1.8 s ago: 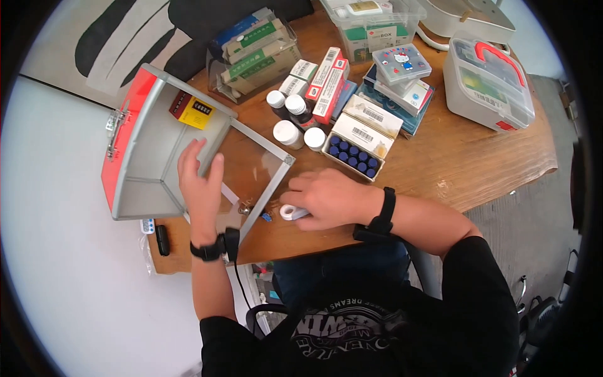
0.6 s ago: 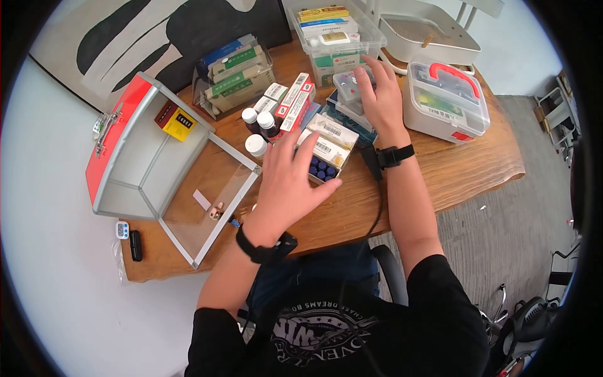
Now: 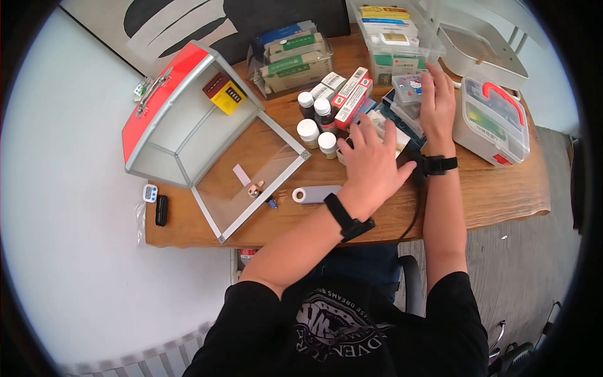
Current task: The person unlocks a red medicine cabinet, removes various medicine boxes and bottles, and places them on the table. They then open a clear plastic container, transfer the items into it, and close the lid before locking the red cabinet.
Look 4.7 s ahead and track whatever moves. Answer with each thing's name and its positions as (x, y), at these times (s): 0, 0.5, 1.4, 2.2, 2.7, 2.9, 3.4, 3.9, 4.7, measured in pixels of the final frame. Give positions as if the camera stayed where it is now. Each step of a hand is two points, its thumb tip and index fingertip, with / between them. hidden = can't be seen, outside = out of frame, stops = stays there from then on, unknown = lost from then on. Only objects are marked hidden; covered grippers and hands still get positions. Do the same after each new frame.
bunch of cream and green medicine boxes with blue vials: (384, 135) (386, 158) (383, 175) (252, 165) (208, 122) (212, 120) (209, 116) (207, 116) (197, 122)
left hand: (405, 161)/(386, 122) (394, 180)/(390, 145) (385, 200)/(384, 149) (261, 193)/(232, 139) (214, 124)/(195, 100) (217, 123)/(205, 100) (218, 130)/(190, 112) (213, 130)/(186, 114) (344, 231)/(349, 212)
right hand: (423, 75)/(426, 65) (427, 76)/(429, 66) (397, 198)/(398, 168) (365, 203)/(361, 171) (390, 190)/(385, 175) (391, 190)/(387, 175) (386, 191)/(383, 180) (378, 193)/(379, 179) (402, 120)/(428, 79)

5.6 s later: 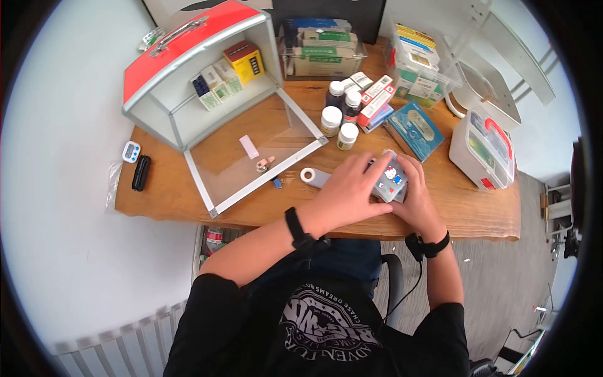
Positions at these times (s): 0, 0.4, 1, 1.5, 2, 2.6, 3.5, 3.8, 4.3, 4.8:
small clear Hello Kitty case: (389, 179) (399, 173) (378, 156) (243, 81) (261, 76) stops
stack of white medicine boxes with navy stripe and handwriting: (398, 194) (404, 192) (392, 186) (385, 179) stops
left hand: (386, 207)/(390, 153) (394, 195)/(400, 150) (372, 180)/(378, 131) (250, 86)/(238, 72) (263, 90)/(260, 61) (265, 86)/(246, 68) (254, 90)/(243, 64) (238, 99)/(234, 74) (242, 86)/(232, 75) (252, 94)/(250, 68)
right hand: (385, 198)/(398, 158) (383, 198)/(413, 153) (383, 199)/(416, 155) (385, 199)/(413, 157) (384, 198)/(411, 158) stops

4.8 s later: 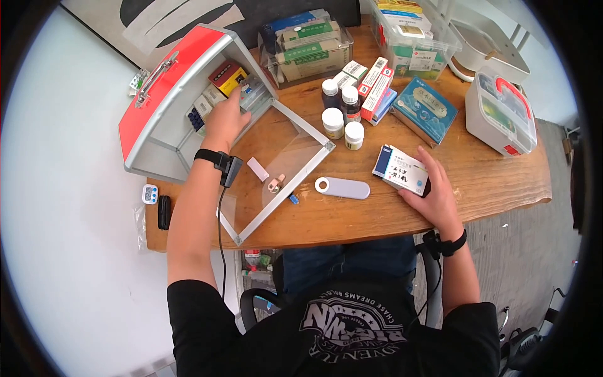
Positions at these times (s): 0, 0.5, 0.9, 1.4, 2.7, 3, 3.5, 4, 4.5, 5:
large flat teal box: (425, 110) (425, 110) (425, 110) (425, 110) (442, 138) (458, 155) (223, 164) (180, 141) (166, 137) (171, 131)
left hand: (248, 114)/(238, 88) (255, 102)/(236, 91) (253, 103)/(233, 92) (181, 119)/(177, 123) (335, 238)/(342, 217) (406, 224)/(406, 192) (230, 187)/(216, 170) (180, 154)/(167, 149) (173, 143)/(163, 148) (188, 126)/(161, 129)
right hand: (405, 192)/(420, 147) (405, 191)/(419, 147) (405, 191)/(420, 148) (405, 192)/(417, 151) (451, 163)/(470, 128) (465, 192)/(475, 144) (386, 214)/(414, 147) (448, 168)/(460, 145) (441, 170)/(448, 147) (438, 170)/(440, 152)

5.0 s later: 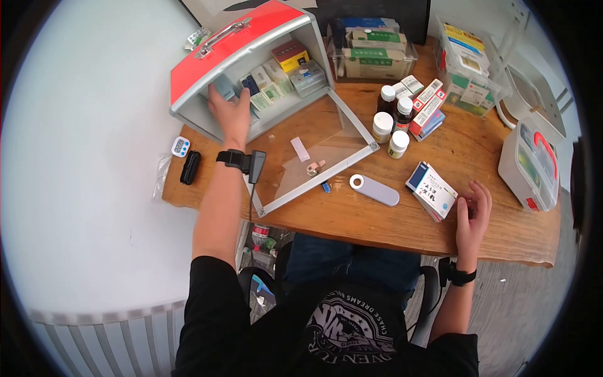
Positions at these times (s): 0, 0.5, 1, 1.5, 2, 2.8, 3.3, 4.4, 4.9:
stack of white medicine boxes with navy stripe and handwriting: (432, 190) (432, 190) (432, 190) (432, 191) (430, 189) (228, 105) (228, 103) (239, 112) (239, 112)
large flat teal box: (224, 90) (234, 115) (229, 120) (201, 106) (207, 113) stops
left hand: (241, 90)/(213, 86) (226, 88)/(214, 72) (216, 98)/(211, 89) (228, 107)/(220, 101) (239, 115)/(237, 105) (217, 142)/(214, 134) (223, 143)/(216, 136) stops
right hand: (464, 199)/(471, 183) (463, 199)/(467, 186) (463, 199)/(467, 188) (454, 204)/(464, 186) (430, 216)/(441, 184) (226, 115)/(238, 112) (230, 112)/(239, 103) (246, 115)/(241, 104) (250, 146)/(246, 122)

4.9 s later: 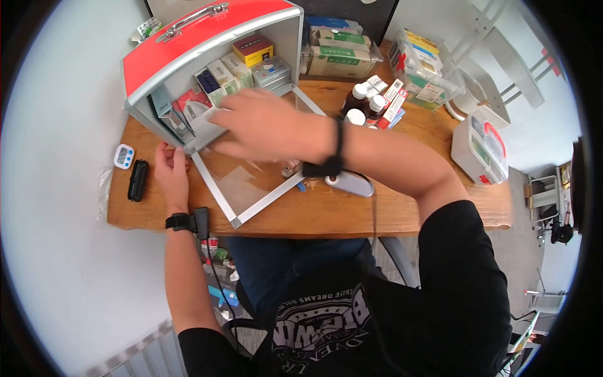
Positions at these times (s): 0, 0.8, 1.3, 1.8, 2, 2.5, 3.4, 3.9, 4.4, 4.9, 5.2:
pair of long red and white boxes: (391, 104) (395, 112) (426, 157) (415, 161) (415, 161) hidden hidden (425, 159) (408, 175) (187, 81) (172, 95)
blue and white medicine boxes: (397, 118) (397, 118) (397, 118) (389, 112) (419, 107) (197, 105) (191, 93) stops
right hand: (226, 147)/(218, 119) (405, 112)/(393, 92) (428, 172)/(427, 143) (381, 127)/(389, 97) (416, 124)/(424, 94) (217, 116)/(189, 90) (278, 182)/(249, 146) (435, 177)/(432, 143) (421, 192)/(417, 161) (198, 91)/(205, 72) (173, 103)/(181, 82)

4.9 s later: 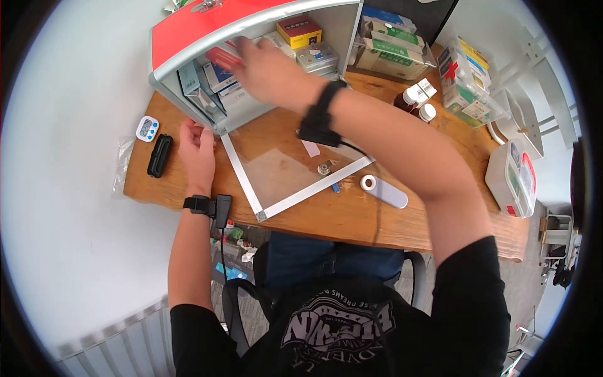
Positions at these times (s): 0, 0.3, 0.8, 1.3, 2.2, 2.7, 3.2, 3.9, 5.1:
pair of long red and white boxes: (224, 57) (205, 70) (213, 73) stops
pair of brown bottles with white caps: (416, 105) (416, 105) (416, 105) (410, 103) (313, 80) (277, 75) stops
pair of white pill bottles: (405, 136) (405, 136) (405, 136) (405, 136) (405, 136) (405, 136) (405, 136) (406, 140) (310, 41)
right hand: (236, 69)/(245, 49) (206, 79)/(216, 56) (321, 137)/(309, 86) (410, 115)/(415, 92) (316, 75)/(303, 54) (283, 65)/(262, 51) (413, 128)/(413, 111) (407, 148)/(401, 123) (380, 77)/(370, 55)

